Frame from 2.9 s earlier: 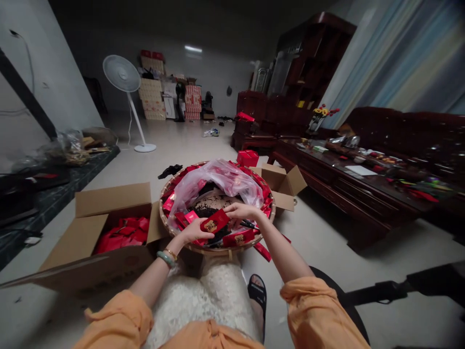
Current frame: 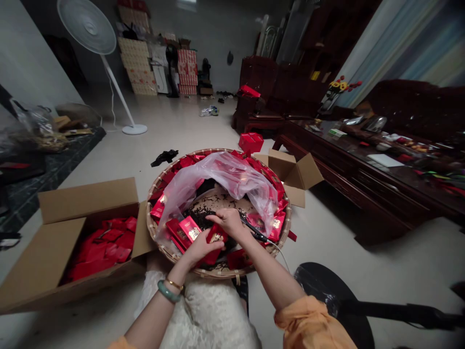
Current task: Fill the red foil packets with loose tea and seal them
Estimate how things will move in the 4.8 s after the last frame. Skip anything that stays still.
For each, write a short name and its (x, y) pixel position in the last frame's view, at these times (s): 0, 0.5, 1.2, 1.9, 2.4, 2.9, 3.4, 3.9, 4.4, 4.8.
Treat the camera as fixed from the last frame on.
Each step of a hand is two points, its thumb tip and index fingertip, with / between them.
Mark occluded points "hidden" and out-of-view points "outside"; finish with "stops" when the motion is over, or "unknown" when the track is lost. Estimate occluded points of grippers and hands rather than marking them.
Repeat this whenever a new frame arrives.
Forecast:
red foil tea packet: (214, 242) (211, 238) (213, 247) (213, 243) (213, 248) (214, 248) (212, 243) (213, 249) (226, 190) hidden
red foil tea packet: (190, 230) (190, 230) (190, 230) (190, 230) (190, 230) (190, 230) (190, 230) (190, 230) (190, 230) (198, 236)
black corded heat sealer: (256, 231) (245, 227) (229, 224) (235, 218) (227, 225) (229, 225) (245, 223) (241, 231) stops
left hand: (225, 244)/(223, 236) (221, 236)/(218, 230) (216, 227)/(222, 233) (215, 225)/(223, 232) (216, 226)/(224, 233) (217, 227)/(225, 235) (211, 223)/(224, 238) (215, 227)/(225, 238) (195, 220)/(210, 220) (197, 231)/(190, 219)
right hand: (206, 217)/(217, 224) (240, 231)/(242, 215) (218, 225)/(219, 226) (226, 217)/(225, 220) (221, 227)/(219, 226) (222, 226)/(220, 225) (232, 219)/(234, 213) (213, 219)/(219, 226) (245, 188)/(242, 191) (232, 195)/(229, 190)

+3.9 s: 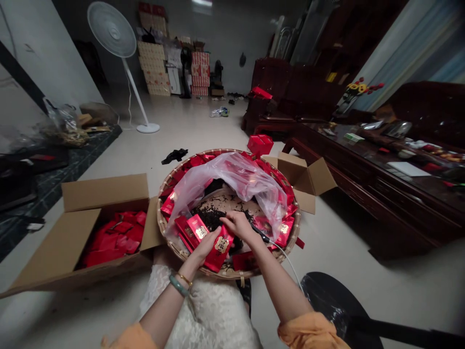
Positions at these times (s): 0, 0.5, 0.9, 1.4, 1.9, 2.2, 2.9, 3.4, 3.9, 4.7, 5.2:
red foil tea packet: (219, 248) (235, 190) hidden hidden hidden hidden hidden hidden hidden hidden hidden
red foil tea packet: (198, 228) (198, 228) (204, 235) (212, 234) (214, 238) (214, 238) (217, 240) (218, 230) (219, 234) (223, 231) (227, 229)
left hand: (222, 227)/(232, 239) (203, 218)/(217, 219) (204, 229)/(198, 216) (210, 228)/(208, 212) (212, 228)/(210, 214) (212, 229)/(210, 214) (212, 232)/(214, 214) (214, 230)/(215, 225) (212, 228)/(216, 234) (216, 228)/(218, 228) (217, 233)/(215, 216)
right hand: (220, 218)/(226, 226) (255, 189)/(251, 193) (242, 195)/(238, 191) (216, 227)/(213, 210) (220, 228)/(213, 220) (220, 229)/(213, 219) (217, 230)/(219, 232) (230, 227)/(227, 221) (229, 235)/(225, 229) (227, 233)/(219, 233) (231, 224)/(220, 234)

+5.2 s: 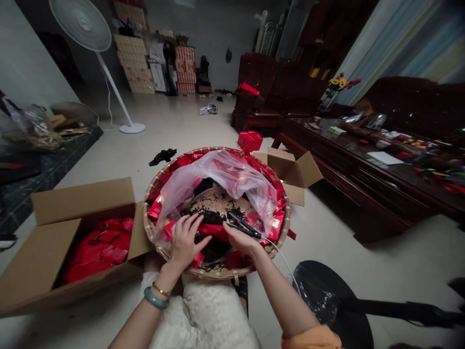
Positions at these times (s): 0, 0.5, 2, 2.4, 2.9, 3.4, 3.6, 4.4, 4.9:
red foil tea packet: (213, 232) (214, 236) (193, 225) (192, 224) (192, 225) (195, 226) (198, 225) (208, 223) (207, 224)
left hand: (208, 234)/(204, 217) (207, 241)/(212, 225) (198, 228)/(190, 216) (196, 227)/(188, 216) (197, 227)/(188, 216) (200, 228)/(192, 216) (204, 229)/(193, 214) (210, 230)/(198, 209) (210, 229)/(198, 209)

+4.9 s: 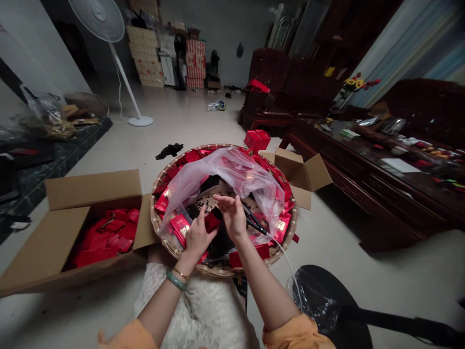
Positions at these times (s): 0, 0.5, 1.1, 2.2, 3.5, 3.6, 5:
red foil tea packet: (212, 221) (212, 223) (213, 221) (212, 222) (211, 244) (211, 242) (213, 238)
left hand: (215, 226)/(204, 206) (217, 227)/(208, 208) (219, 232)/(212, 216) (217, 232)/(207, 222) (223, 230)/(220, 226) (222, 228)/(221, 225) (226, 232)/(222, 229)
right hand: (237, 196)/(221, 199) (218, 220)/(217, 219) (216, 217)/(217, 222) (213, 218)/(218, 221) (206, 215)/(216, 216) (207, 214)/(217, 218) (214, 214)/(221, 217)

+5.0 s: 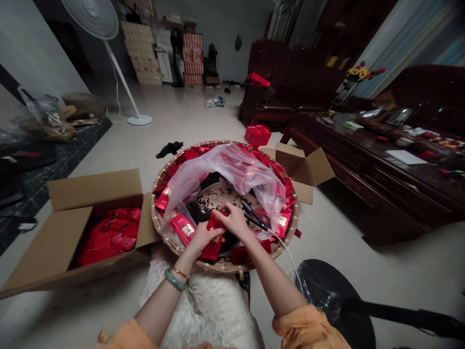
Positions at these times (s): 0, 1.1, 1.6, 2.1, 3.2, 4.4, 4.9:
black corded heat sealer: (254, 218) (254, 218) (254, 218) (255, 220) (235, 219) (231, 216) (231, 216)
left hand: (227, 229)/(222, 226) (224, 229)/(220, 223) (231, 236)/(225, 232) (225, 229)/(222, 224) (213, 217)/(225, 230) stops
right hand: (214, 212)/(221, 215) (220, 221)/(224, 209) (204, 216)/(213, 215) (226, 203)/(231, 204) (216, 216)/(221, 219) stops

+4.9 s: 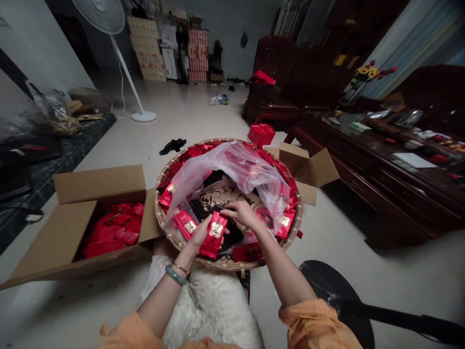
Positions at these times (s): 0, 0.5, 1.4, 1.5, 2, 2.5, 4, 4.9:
red foil tea packet: (187, 224) (187, 224) (187, 224) (187, 224) (187, 224) (187, 224) (197, 230) (207, 236)
black corded heat sealer: (235, 214) (234, 214) (253, 216) (255, 218) (253, 227) stops
left hand: (212, 214)/(227, 230) (212, 214)/(227, 230) (212, 214)/(228, 230) (213, 215)/(228, 231) (216, 218)/(229, 235) (215, 218)/(229, 233) (193, 220)/(198, 206) (207, 225)/(202, 204)
right hand: (221, 212)/(225, 216) (220, 212)/(225, 215) (239, 212)/(247, 208) (235, 210)/(240, 207) (221, 212)/(223, 217) (229, 217)/(228, 217) (194, 237)/(201, 216) (214, 226)/(206, 218)

